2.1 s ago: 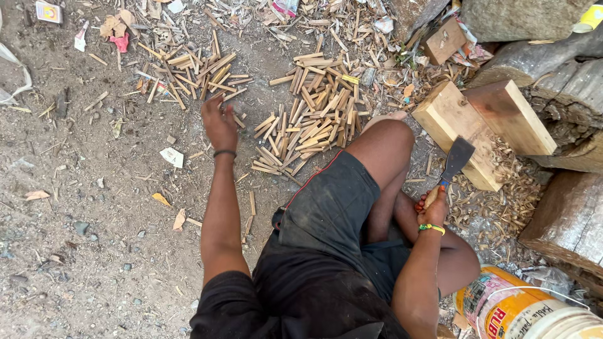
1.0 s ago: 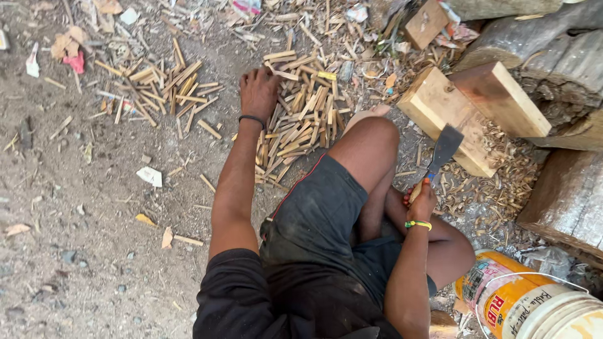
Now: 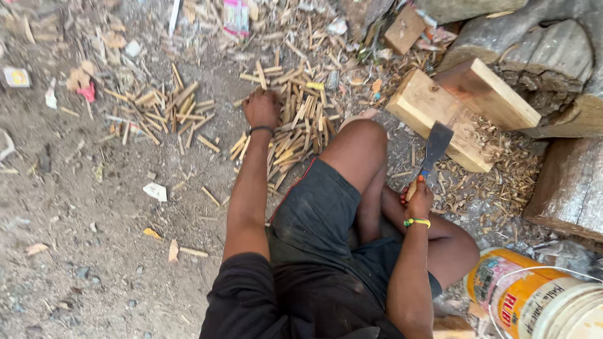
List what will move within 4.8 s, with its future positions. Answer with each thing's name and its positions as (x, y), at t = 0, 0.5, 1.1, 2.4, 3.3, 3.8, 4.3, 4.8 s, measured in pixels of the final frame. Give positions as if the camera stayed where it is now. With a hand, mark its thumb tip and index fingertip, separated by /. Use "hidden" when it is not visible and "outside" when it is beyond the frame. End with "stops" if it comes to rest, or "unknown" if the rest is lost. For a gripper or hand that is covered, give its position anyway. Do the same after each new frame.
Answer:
wide-bladed chisel with wooden handle and blue collar: (427, 165) (421, 176) (428, 174) (420, 181) (423, 178) (421, 178) (416, 173) (424, 154)
small thin wooden stick: (261, 76) (343, 77) (443, 120) (435, 123) stops
left hand: (277, 97)/(274, 95) (339, 94)/(335, 91) (441, 127)/(433, 123) (427, 134)/(427, 118) (451, 197)/(469, 178) (449, 196)/(472, 170) (440, 193)/(471, 164) (443, 178)/(467, 151)
right hand: (422, 176)/(411, 183) (418, 187)/(406, 194) (422, 188)/(411, 190) (412, 193)/(403, 197) (420, 197)/(403, 200) (414, 198)/(400, 201) (407, 194)/(394, 196) (422, 172)/(403, 180)

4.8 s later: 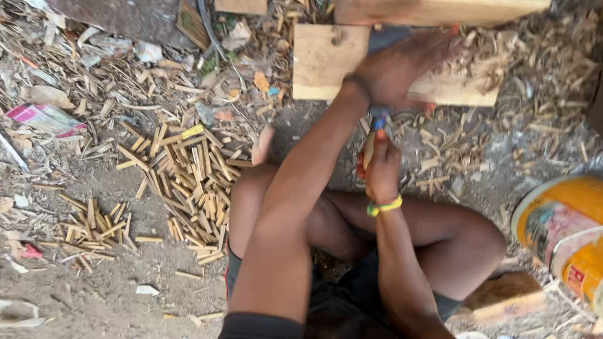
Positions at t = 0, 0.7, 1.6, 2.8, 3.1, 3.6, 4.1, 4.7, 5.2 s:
wide-bladed chisel with wooden handle and blue collar: (380, 104) (394, 137) (382, 130) (433, 154) (429, 155) (410, 153) (389, 156) (385, 153) (381, 147)
small thin wooden stick: (374, 48) (374, 48) (374, 48) (370, 64) (373, 58) (377, 58) stops
left hand: (423, 123)/(450, 60) (440, 148)/(423, 133) (428, 139)/(451, 78) (375, 99)/(371, 69) (375, 91)/(363, 69) (405, 110)/(389, 59) (438, 159)/(427, 143) (435, 157)/(425, 136) (437, 150)/(411, 135)
right hand: (384, 135)/(366, 154) (403, 163)/(383, 175) (384, 156)/(368, 168) (424, 176)/(409, 183) (421, 178)/(407, 183) (407, 179)/(394, 185) (398, 180)/(381, 190) (397, 175)/(378, 186) (387, 171)/(370, 183)

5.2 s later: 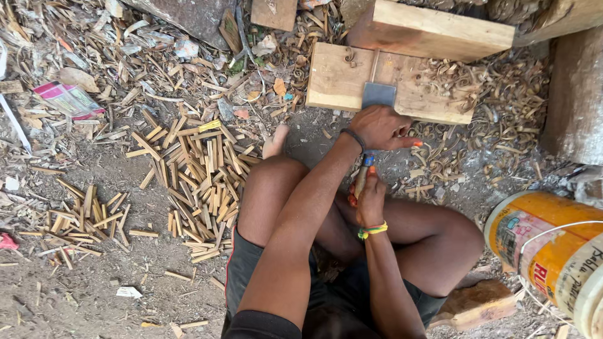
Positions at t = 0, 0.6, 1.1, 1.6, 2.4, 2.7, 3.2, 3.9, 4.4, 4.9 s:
wide-bladed chisel with wooden handle and blue collar: (371, 146) (383, 119) (402, 132) (391, 155) (382, 152) (383, 153) (382, 152) (380, 150) (377, 149) (379, 137)
left hand: (421, 146)/(398, 136) (432, 109)/(405, 102) (452, 135)/(438, 125) (431, 156)/(417, 146) (424, 151)/(411, 144) (427, 152)/(411, 145) (426, 148)/(412, 141) (424, 149)/(402, 143) (424, 147)/(402, 139) (425, 131)/(406, 123)
right hand: (375, 169)/(359, 180) (383, 141)/(365, 155) (412, 153)/(387, 159) (398, 175)/(381, 183) (389, 173)/(375, 182) (392, 175)/(376, 186) (390, 173)/(374, 185) (384, 175)/(370, 185) (377, 172)/(364, 182) (380, 156)/(363, 168)

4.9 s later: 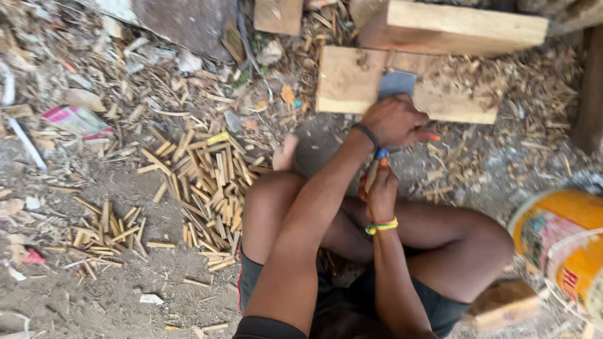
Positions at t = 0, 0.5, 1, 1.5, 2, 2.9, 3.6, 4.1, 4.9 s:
wide-bladed chisel with wooden handle and blue collar: (385, 139) (397, 125) (412, 153) (394, 155) (391, 158) (385, 154) (386, 140) (400, 110) (437, 163)
left hand: (436, 134)/(415, 122) (449, 126)/(422, 119) (464, 163)/(445, 152) (438, 165)/(433, 144) (439, 166)/(435, 142) (434, 168)/(448, 118) (432, 154)/(440, 110) (447, 123)/(454, 81) (380, 106)/(380, 73)
right hand: (387, 160)/(369, 172) (399, 147)/(378, 161) (419, 176)/(394, 185) (401, 176)/(385, 188) (399, 180)/(383, 191) (387, 176)/(372, 188) (386, 163)/(369, 176) (400, 132)/(381, 146) (430, 183)/(411, 188)

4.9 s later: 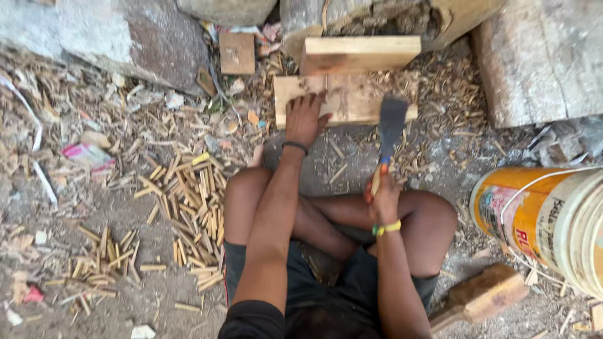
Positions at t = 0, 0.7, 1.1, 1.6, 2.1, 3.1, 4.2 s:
wide-bladed chisel with wooden handle and blue collar: (387, 151) (358, 156) (347, 153) (343, 153) (338, 141) (363, 139) (344, 150)
left hand: (328, 113)/(322, 89) (341, 103)/(323, 79) (381, 147)/(382, 122) (372, 142)/(370, 113) (370, 125)/(372, 92) (396, 129)/(388, 122) (372, 130)/(360, 130)
right hand: (386, 167)/(375, 178) (364, 173)/(356, 183) (359, 175)/(347, 183) (355, 171)/(343, 186) (345, 161)/(334, 173) (372, 158)/(358, 170) (353, 169)/(344, 182)

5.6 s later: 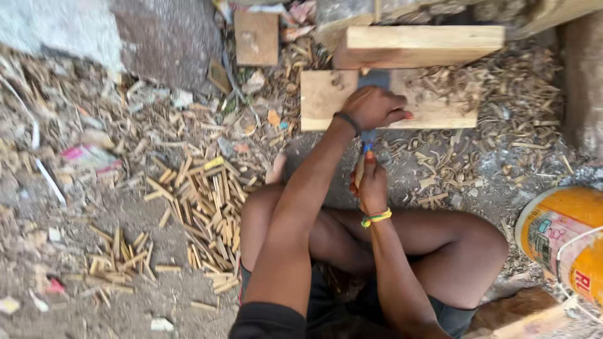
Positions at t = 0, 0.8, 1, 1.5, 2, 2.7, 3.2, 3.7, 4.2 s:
wide-bladed chisel with wooden handle and blue collar: (369, 133) (398, 166) (397, 167) (397, 171) (390, 173) (378, 175) stops
small thin wooden stick: hidden (351, 89) (349, 92) (351, 93) (354, 103) stops
left hand: (408, 118)/(399, 113) (354, 120)/(349, 95) (353, 118)/(347, 96) (352, 113)/(344, 98) (416, 173)/(420, 132) (416, 171)/(397, 165) stops
right hand: (372, 153)/(358, 171) (390, 183)/(385, 195) (389, 184)/(386, 196) (394, 190)/(387, 199) (398, 195)/(384, 206) (390, 195)/(375, 206) stops

